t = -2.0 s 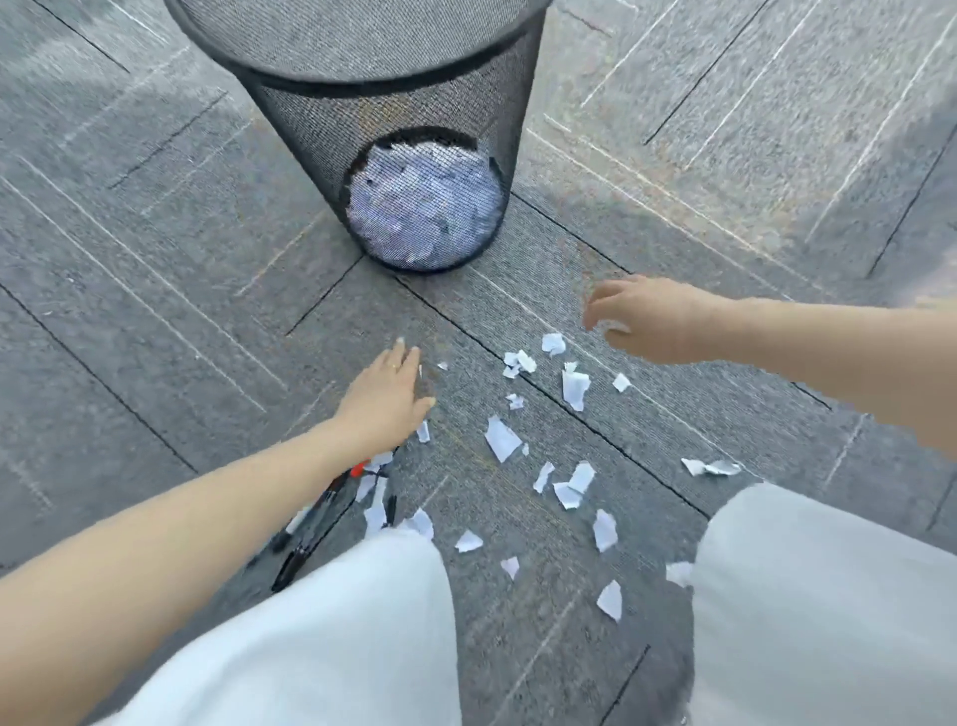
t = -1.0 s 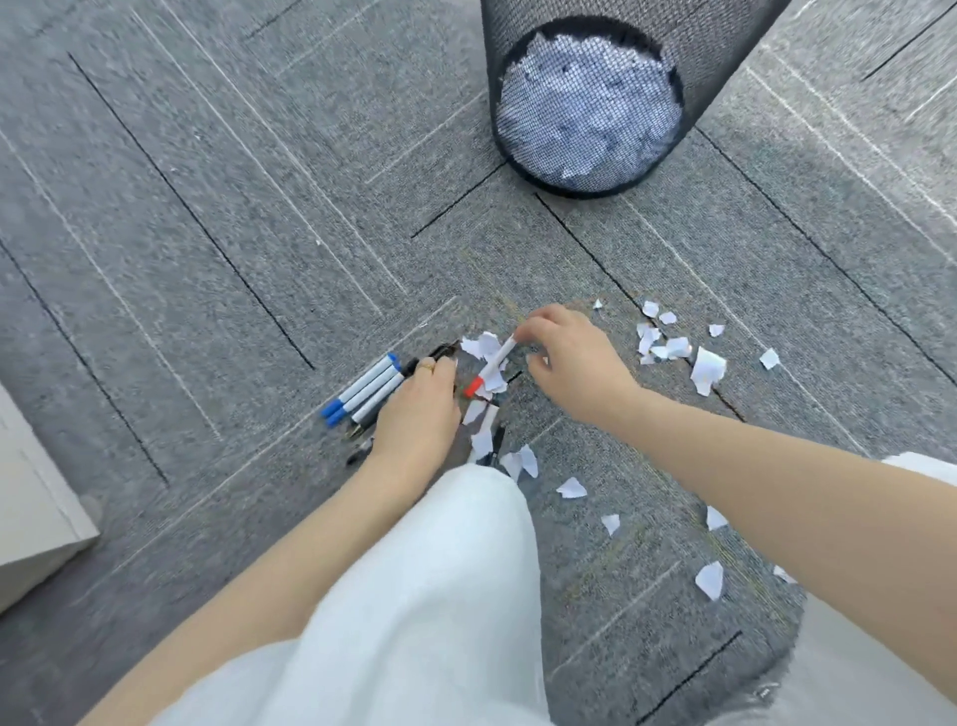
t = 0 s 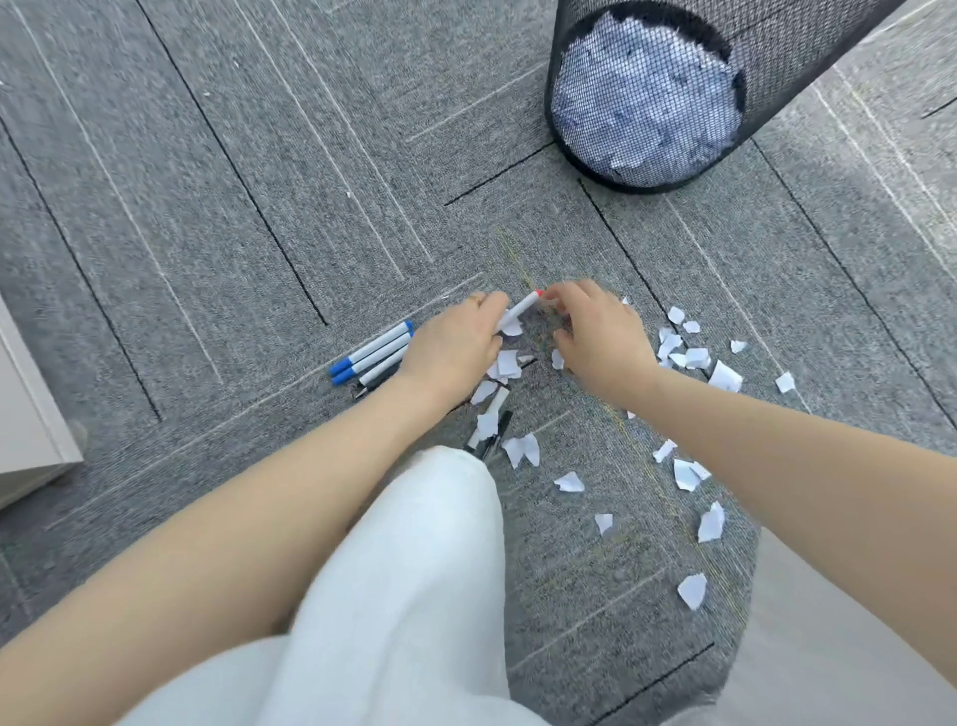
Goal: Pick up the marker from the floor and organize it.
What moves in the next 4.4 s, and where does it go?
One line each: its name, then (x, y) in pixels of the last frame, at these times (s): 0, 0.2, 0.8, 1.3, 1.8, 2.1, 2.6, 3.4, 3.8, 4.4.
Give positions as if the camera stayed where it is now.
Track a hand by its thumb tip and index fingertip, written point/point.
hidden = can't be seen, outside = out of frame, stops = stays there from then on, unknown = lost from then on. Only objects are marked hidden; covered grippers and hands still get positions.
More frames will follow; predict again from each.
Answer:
white marker with red cap: (511, 314) (519, 317) (429, 334) (439, 318) (430, 333) stops
handful of white paper scraps: (501, 371) (501, 371) (501, 371) (501, 371) (501, 371) (516, 370) (516, 392) (475, 439) (498, 451) (528, 464)
left hand: (498, 328)/(498, 306) (516, 318)/(501, 314) (423, 349)/(413, 343) (459, 342)/(471, 338) (499, 344)/(502, 314) (512, 384)/(508, 341) (506, 366)/(511, 365) (457, 422)/(466, 422) (486, 443)/(493, 448) (497, 442)/(505, 444)
right hand: (560, 325)/(548, 294) (558, 319)/(545, 308) (481, 331)/(483, 294) (525, 336)/(516, 336) (526, 340)/(522, 322) (525, 379)/(521, 354) (544, 359)/(537, 364) (499, 387)/(493, 385) (501, 397)/(473, 392) (536, 371)/(534, 372)

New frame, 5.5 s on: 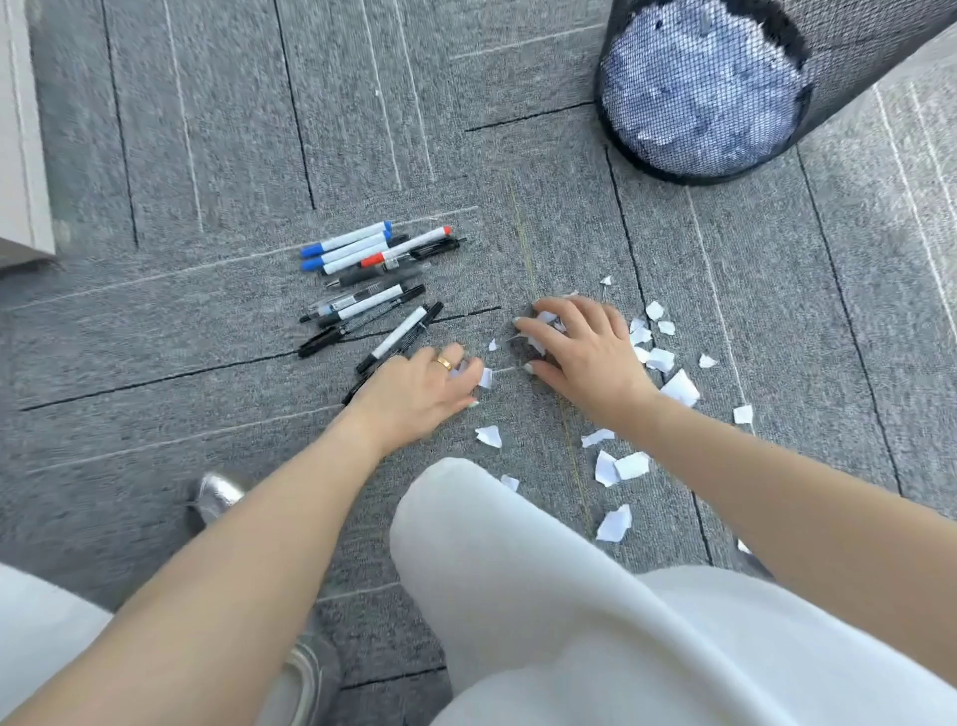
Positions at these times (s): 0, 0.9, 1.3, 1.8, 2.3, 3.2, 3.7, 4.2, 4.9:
handful of white paper scraps: (473, 377) (522, 130) outside hidden hidden hidden hidden hidden hidden
small bunch of white paper scraps: (652, 341) (652, 341) (652, 341) (652, 341) (652, 341) hidden hidden (644, 339) (618, 353)
left hand: (468, 395)/(461, 362) (519, 119)/(514, 146) outside outside (470, 347)/(475, 318) (490, 344)/(491, 327) (482, 340)/(483, 346) (444, 417)/(450, 395) (447, 415)/(448, 412)
right hand: (534, 373)/(526, 329) (725, 167)/(715, 220) outside outside (626, 305)/(623, 272) (571, 299)/(567, 288) (593, 285)/(590, 286) (652, 340)/(650, 339) (622, 367)/(621, 367)

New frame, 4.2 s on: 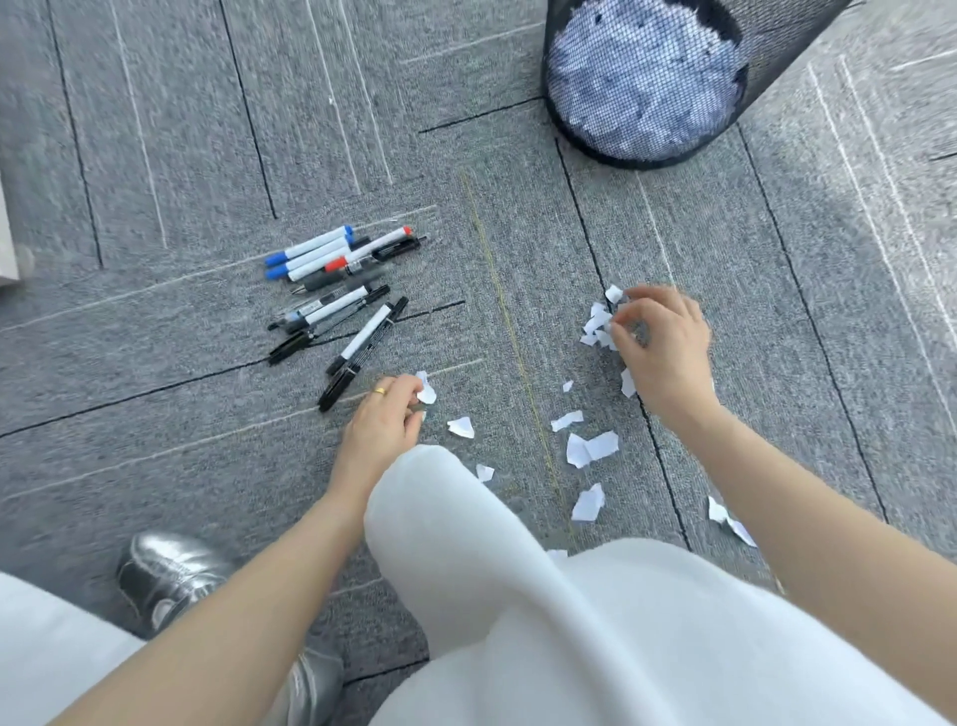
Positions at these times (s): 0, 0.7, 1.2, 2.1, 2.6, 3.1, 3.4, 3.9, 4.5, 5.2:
small bunch of white paper scraps: (603, 322) (579, 337) (576, 343) outside hidden hidden hidden hidden hidden hidden
left hand: (416, 412)/(421, 390) (419, 410)/(420, 408) (421, 399)/(419, 405) outside (658, 78)/(645, 88) (586, 327)/(612, 263) (587, 348)/(624, 320) (598, 438)/(637, 428) (473, 456)/(557, 405) (498, 479)/(507, 465)
right hand: (611, 323)/(611, 322) (584, 351)/(583, 351) (584, 335)/(575, 331) outside outside (790, 367)/(762, 345) (648, 390)/(655, 354) (713, 533)/(735, 515) (550, 501)/(627, 512) (547, 548)/(543, 551)

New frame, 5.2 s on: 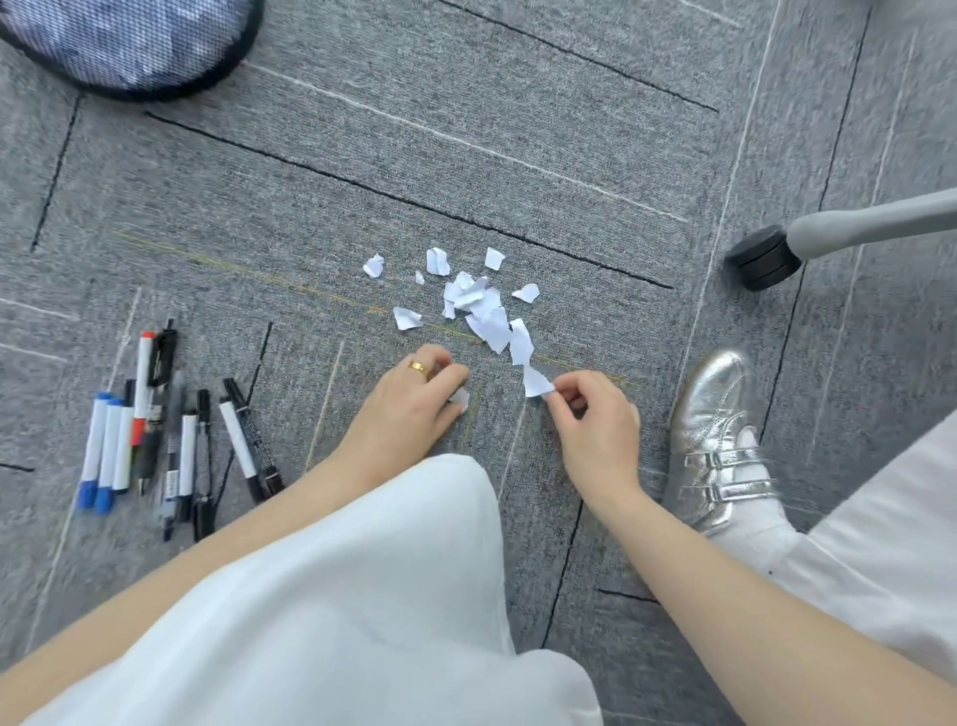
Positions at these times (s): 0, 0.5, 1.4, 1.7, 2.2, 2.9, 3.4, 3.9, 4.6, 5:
pile of torn white paper scraps: (481, 307) (481, 307) (489, 302) (512, 299) (505, 288) hidden outside hidden hidden hidden
left hand: (463, 395)/(457, 379) (450, 346)/(445, 343) (488, 327)/(484, 264) (494, 298)/(494, 274) (492, 270)/(508, 250) unknown
right hand: (546, 388)/(546, 393) (512, 381)/(532, 356) (504, 350)/(511, 344) (520, 315)/(526, 314) (513, 281)/(505, 283) unknown

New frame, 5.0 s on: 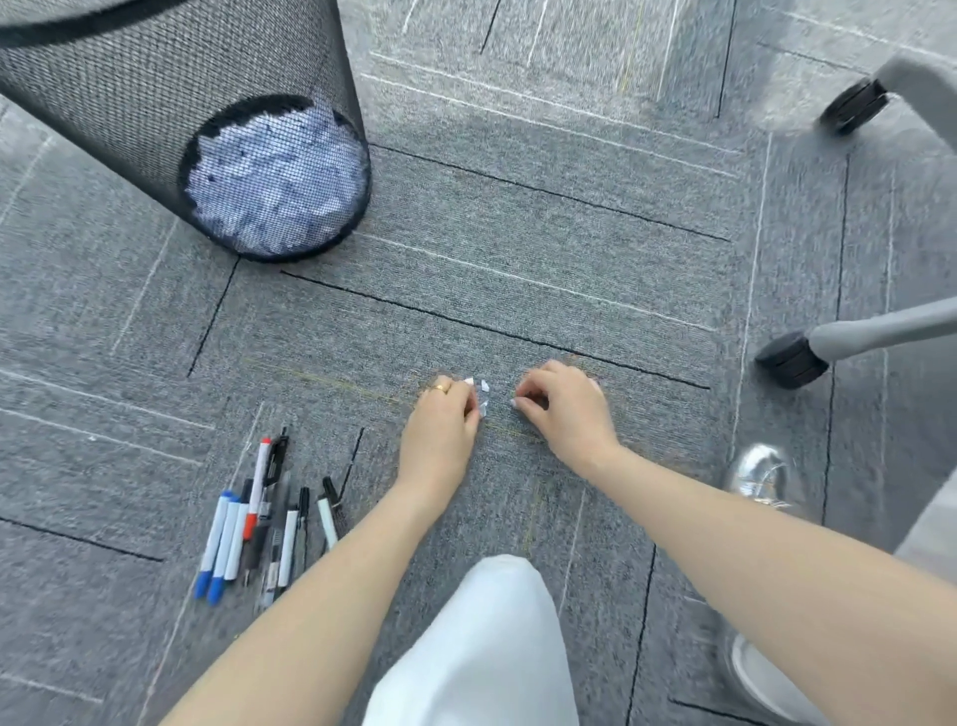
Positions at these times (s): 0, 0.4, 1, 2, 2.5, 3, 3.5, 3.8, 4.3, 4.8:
white marker with red cap: (257, 488) (257, 488) (257, 488) (257, 488) (257, 488) (257, 488) (257, 475) (273, 479) (197, 539) (173, 549)
bunch of blue-capped markers and pens: (223, 545) (223, 545) (223, 545) (223, 545) (223, 545) (251, 549) (280, 513) (293, 531) (247, 569) (230, 592)
bunch of black-and-white markers and pens: (329, 516) (329, 516) (329, 516) (329, 516) (329, 516) (329, 516) (323, 538) (349, 532) (367, 487) (353, 497)
left hand: (477, 401)/(474, 404) (470, 385)/(467, 376) (469, 373)/(463, 379) outside (228, 461)/(185, 450) (285, 534)/(216, 538) (297, 522)/(285, 515) (324, 513)/(320, 486) (276, 550)/(257, 547) (273, 553)/(248, 560)
right hand: (512, 395)/(516, 393) (488, 384)/(487, 383) (480, 372)/(484, 373) outside (256, 304)/(205, 309) (343, 530)/(361, 496) (303, 533)/(297, 545) (322, 516)/(308, 529) (356, 492)/(372, 494) (355, 510)/(380, 505)

